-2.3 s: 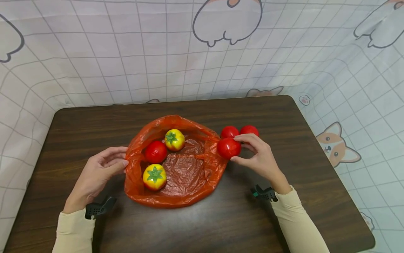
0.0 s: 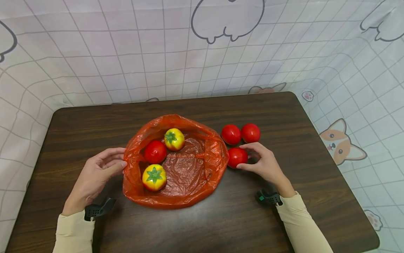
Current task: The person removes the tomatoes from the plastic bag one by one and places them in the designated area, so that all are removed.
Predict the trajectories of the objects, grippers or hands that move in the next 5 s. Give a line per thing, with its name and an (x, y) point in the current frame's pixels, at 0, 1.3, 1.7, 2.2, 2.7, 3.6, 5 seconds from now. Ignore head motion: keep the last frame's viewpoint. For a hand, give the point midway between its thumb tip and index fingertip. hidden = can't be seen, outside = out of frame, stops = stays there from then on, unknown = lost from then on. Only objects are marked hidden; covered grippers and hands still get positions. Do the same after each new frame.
right hand: (237, 155) (238, 147) (231, 142) (215, 136) (201, 135) (179, 133) (173, 136)

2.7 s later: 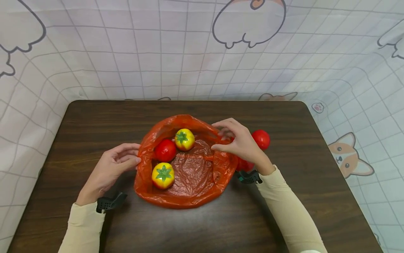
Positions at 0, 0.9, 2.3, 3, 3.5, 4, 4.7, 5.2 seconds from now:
right hand: (212, 138) (190, 134) (184, 136) (183, 139) (184, 140) (185, 141) (187, 141) (190, 140)

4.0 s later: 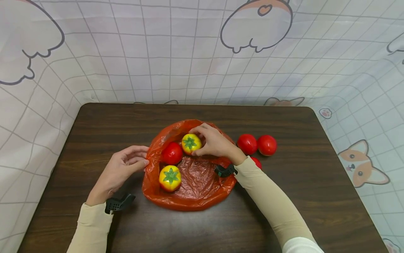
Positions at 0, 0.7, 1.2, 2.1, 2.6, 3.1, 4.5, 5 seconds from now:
yellow tomato with green stem: (191, 144) (194, 144) (196, 143) (202, 143) (209, 144) (216, 142) (233, 141) (241, 144)
right hand: (191, 143) (193, 143) (196, 143) (203, 143) (209, 144) (216, 143) (233, 142) (241, 145)

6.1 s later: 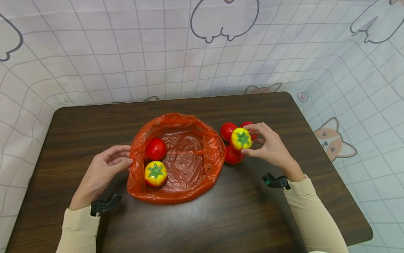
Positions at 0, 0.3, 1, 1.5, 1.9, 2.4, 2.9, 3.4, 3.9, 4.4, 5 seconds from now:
yellow tomato with green stem: (241, 139) (246, 141) (253, 144) (255, 147) (254, 148) stops
right hand: (241, 140) (245, 141) (253, 144) (254, 147) (252, 148) (250, 150) (251, 149) (256, 140) (253, 134) (227, 129) (201, 130)

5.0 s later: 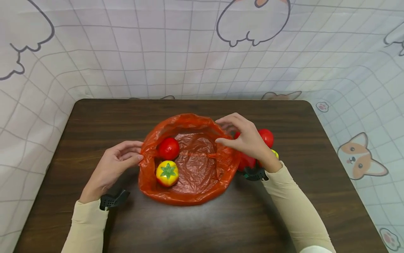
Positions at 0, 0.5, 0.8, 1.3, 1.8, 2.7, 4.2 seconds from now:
right hand: (216, 133) (198, 134) (188, 137) (177, 141) (173, 144) (168, 147) (177, 143)

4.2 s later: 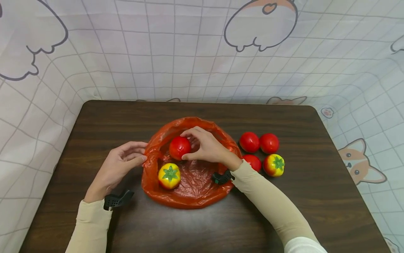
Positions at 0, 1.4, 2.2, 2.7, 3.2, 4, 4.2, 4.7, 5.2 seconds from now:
red tomato with orange patch: (180, 148) (202, 143) (222, 136) (237, 132) (251, 130) (270, 130) (275, 129) (284, 131) (288, 133)
right hand: (183, 146) (204, 141) (223, 136) (239, 132) (253, 129) (271, 129) (276, 129) (284, 130) (288, 133)

